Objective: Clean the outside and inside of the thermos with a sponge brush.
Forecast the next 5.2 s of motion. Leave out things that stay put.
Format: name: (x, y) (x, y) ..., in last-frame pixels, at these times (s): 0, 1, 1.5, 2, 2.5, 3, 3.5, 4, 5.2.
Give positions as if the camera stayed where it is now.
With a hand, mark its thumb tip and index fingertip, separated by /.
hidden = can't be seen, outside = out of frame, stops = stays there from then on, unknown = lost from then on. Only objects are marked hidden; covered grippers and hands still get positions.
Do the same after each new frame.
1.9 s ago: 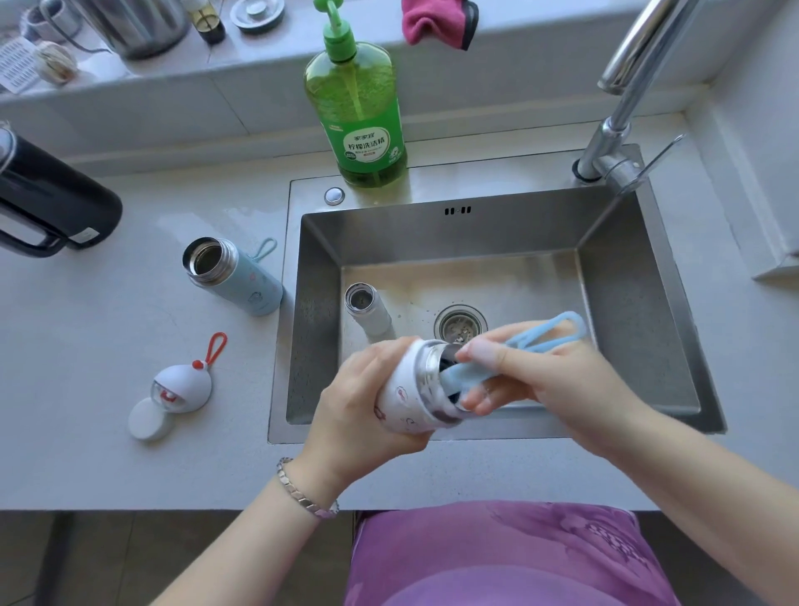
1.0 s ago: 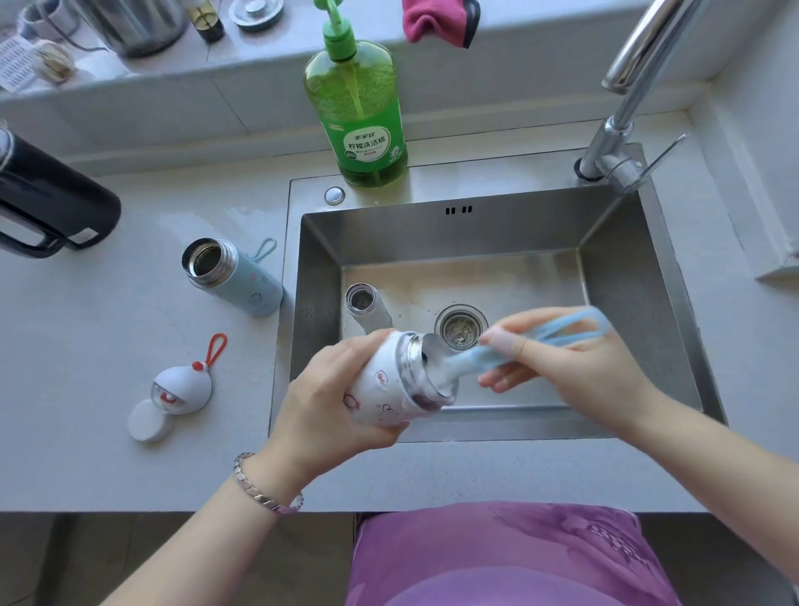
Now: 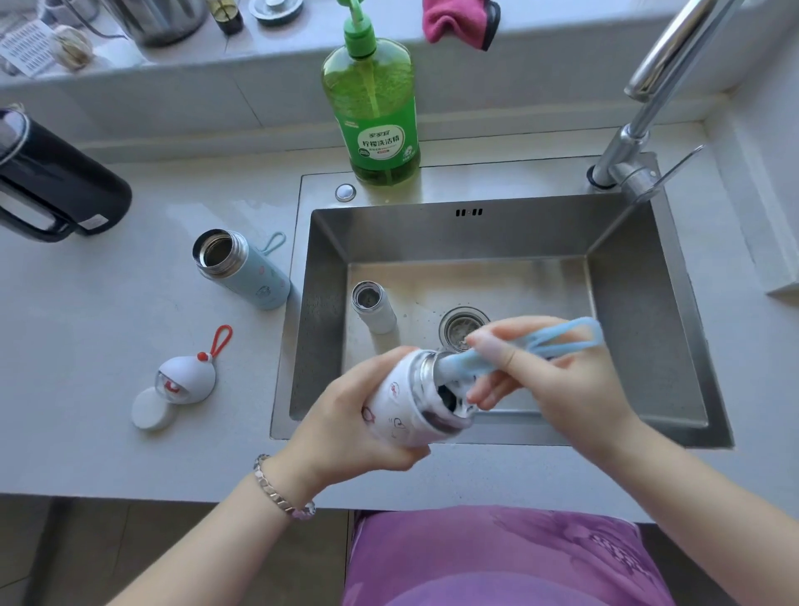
white patterned thermos: (412, 399) (391, 375) (385, 367) (367, 352) (365, 349) (358, 350) stops
sponge brush with blue handle: (474, 362) (514, 342) (526, 328) (490, 320) (460, 304) (423, 320) (453, 340) (505, 327) (485, 325)
white domed lid with red loop: (186, 379) (186, 379) (186, 379) (186, 379) (186, 379) (186, 379) (222, 371) (387, 349) (427, 335)
left hand: (422, 444)/(424, 349) (397, 417)/(395, 339) (403, 387)/(369, 377) (368, 366)/(356, 371) (363, 362)/(361, 352) (216, 377)/(182, 333) (231, 390)/(223, 355) (397, 358)/(381, 340) (438, 332)/(407, 304)
right hand: (470, 344)/(468, 353) (524, 315)/(521, 321) (541, 303)/(542, 307) (502, 298)/(498, 302) (470, 287)/(468, 289) (430, 299)/(427, 308) (467, 317)/(461, 324) (562, 333)/(554, 328) (504, 342)/(475, 334)

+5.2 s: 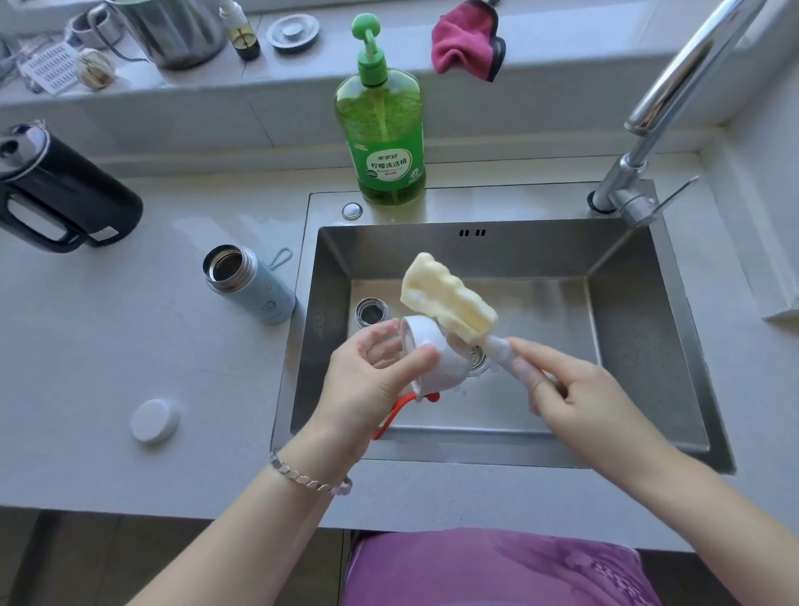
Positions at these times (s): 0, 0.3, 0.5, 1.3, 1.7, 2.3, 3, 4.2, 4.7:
sponge brush with blue handle: (491, 345) (505, 354) (504, 355) (507, 327) (505, 329) (510, 371) (510, 367) (503, 384) (495, 373)
white domed lid with red loop: (433, 354) (439, 359) (441, 363) (479, 367) (469, 374) (442, 371) (425, 347) (414, 348) (436, 365)
left hand: (445, 351)/(413, 322) (443, 379)/(422, 320) (446, 386)/(423, 322) (477, 411)/(461, 315) (469, 366)/(450, 326) (448, 369)/(426, 313) (437, 367)/(405, 293) (467, 384)/(407, 292) (468, 400)/(419, 289)
right hand: (509, 363)/(481, 354) (526, 370)/(499, 353) (522, 370)/(493, 352) (482, 354)/(475, 357) (451, 403)/(471, 343) (527, 382)/(532, 410) (520, 383)/(523, 418) (517, 401)/(497, 380) (505, 388)/(481, 365)

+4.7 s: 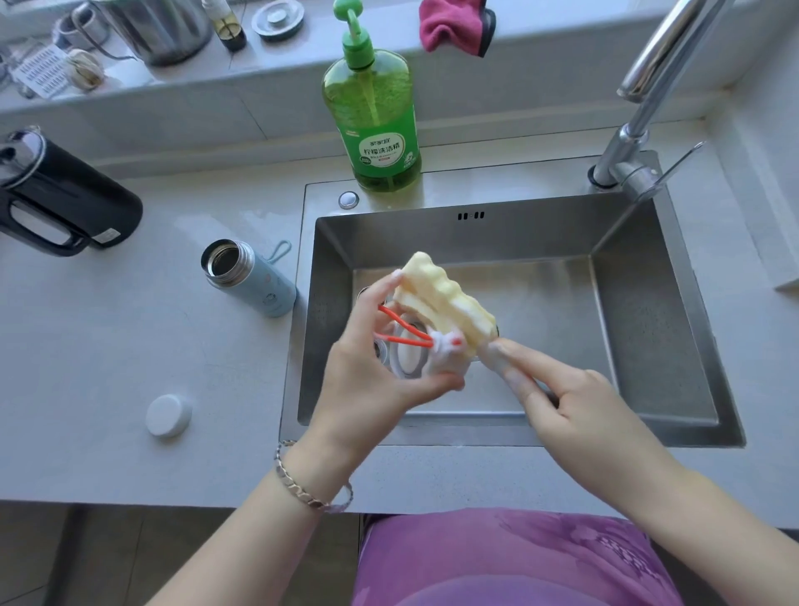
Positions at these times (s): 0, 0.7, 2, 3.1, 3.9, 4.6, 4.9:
sponge brush with blue handle: (489, 354) (521, 318) (511, 356) (524, 358) (507, 366) (489, 362) (511, 339)
white domed lid with red loop: (428, 347) (436, 339) (417, 345) (401, 322) (395, 334) (409, 323) (399, 342)
left hand: (464, 382)/(410, 273) (468, 376)/(404, 262) (461, 395)/(419, 305) (439, 362)/(376, 257) (411, 375)/(391, 292) (436, 383)/(404, 290) (426, 393)/(402, 300)
right hand: (500, 368)/(474, 346) (516, 324)/(499, 319) (520, 358)/(503, 381) (537, 370)/(517, 373) (527, 363)/(536, 383) (522, 383)/(487, 369) (535, 365)/(505, 340)

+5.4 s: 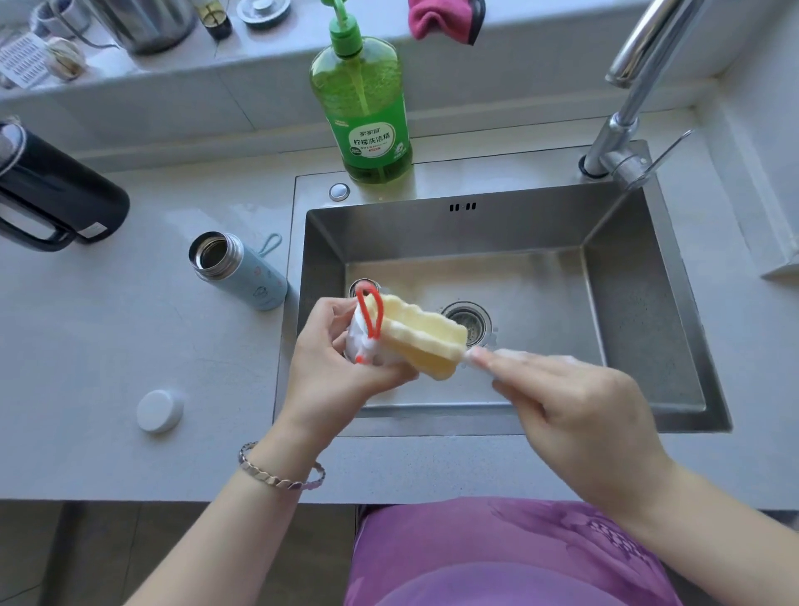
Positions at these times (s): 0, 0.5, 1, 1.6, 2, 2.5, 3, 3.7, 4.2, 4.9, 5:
sponge brush with blue handle: (467, 355) (481, 327) (470, 332) (488, 351) (480, 352) (502, 328) (488, 308) (437, 319) (426, 353) (479, 346) (476, 355)
white domed lid with red loop: (370, 337) (385, 328) (398, 345) (374, 335) (372, 338) (329, 338) (362, 341) (345, 340) stops
flat round white cap: (159, 411) (159, 411) (159, 411) (159, 411) (159, 411) (159, 411) (159, 411) (159, 411) (191, 407) (380, 333) (373, 319)
left hand: (425, 376)/(380, 313) (428, 362)/(383, 303) (438, 382)/(393, 319) (411, 379)/(386, 312) (403, 383)/(370, 318) (352, 354)/(322, 316) (365, 357)/(352, 331) (244, 372)/(225, 343) (200, 411)/(186, 391) (400, 356)/(383, 305) (397, 333)/(391, 291)
right hand: (508, 374)/(471, 345) (513, 344)/(480, 316) (504, 356)/(473, 328) (523, 363)/(490, 340) (513, 373)/(479, 345) (517, 342)/(497, 320) (502, 326)/(485, 306) (454, 341)/(437, 320) (443, 376)/(423, 355) (493, 381)/(480, 352) (484, 389)/(474, 366)

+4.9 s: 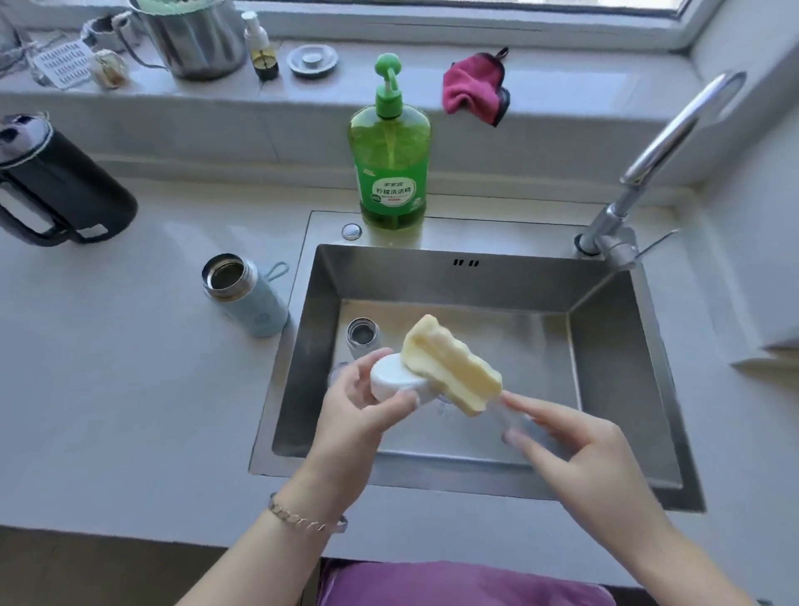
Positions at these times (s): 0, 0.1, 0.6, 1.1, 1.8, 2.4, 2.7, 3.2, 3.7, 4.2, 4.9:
sponge brush with blue handle: (494, 404) (493, 412) (502, 379) (508, 372) (511, 382) (494, 391) (497, 386) (513, 393) (516, 392) (490, 395) (496, 414)
flat round white cap: (398, 379) (394, 364) (437, 351) (433, 359) (432, 363) (390, 325) (401, 325) (403, 348) (425, 356) (409, 365) (420, 389)
left hand: (420, 405)/(399, 350) (421, 382)/(408, 337) (455, 343)/(443, 320) (445, 369)/(448, 333) (440, 378)/(436, 325) (413, 314)/(381, 311) (423, 317)/(384, 303) (415, 343)/(414, 324) (438, 381)/(436, 344) (424, 375)/(441, 339) (408, 323)/(455, 349)
right hand: (502, 439)/(498, 410) (494, 447)/(495, 424) (504, 404)/(496, 365) (510, 401)/(510, 354) (512, 414)/(518, 361) (490, 418)/(509, 367) (488, 416)/(499, 389) (509, 423)/(517, 390) (512, 425)/(521, 386) (494, 424)/(490, 388) (511, 441)/(506, 386)

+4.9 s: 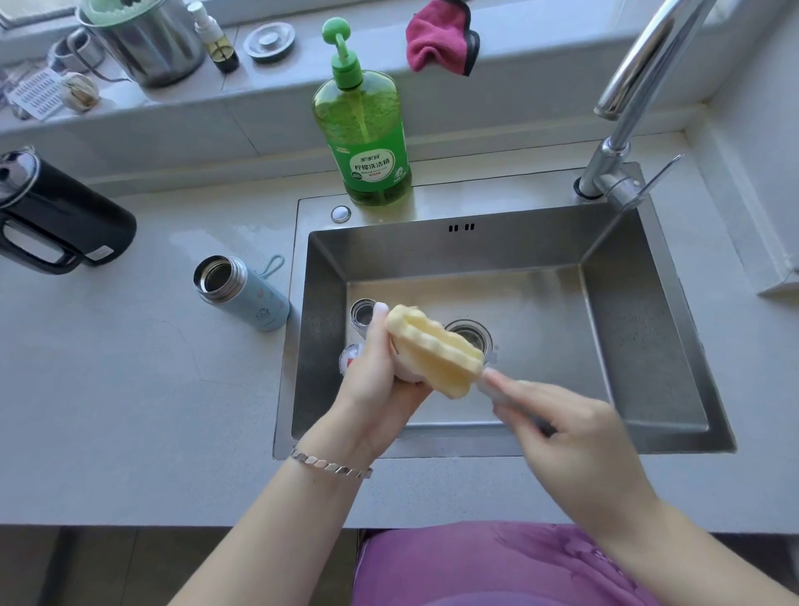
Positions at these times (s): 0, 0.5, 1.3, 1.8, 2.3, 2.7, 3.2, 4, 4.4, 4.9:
sponge brush with blue handle: (482, 380) (489, 380) (482, 375) (483, 375) (463, 391) (474, 381) (495, 315) (471, 296) (449, 309) (459, 332)
flat round white cap: (404, 364) (395, 328) (412, 345) (390, 338) (376, 331) (375, 338) (358, 332) (368, 314) (356, 312) (356, 312)
left hand: (387, 300)/(436, 320) (360, 286)/(408, 293) (378, 303)/(424, 308) (353, 302)/(397, 303) (339, 299)/(378, 298) (340, 302)/(378, 304) (363, 304)/(360, 307) (383, 326)/(362, 296) (299, 287)/(288, 253) (229, 312)/(222, 308)
right hand: (501, 404)/(487, 350) (509, 406)/(493, 350) (500, 398)/(478, 361) (501, 401)/(482, 371) (484, 411)/(465, 391) (488, 403)/(467, 379) (504, 332)/(495, 313) (478, 314)/(466, 292) (459, 329)/(446, 307) (467, 358)/(456, 331)

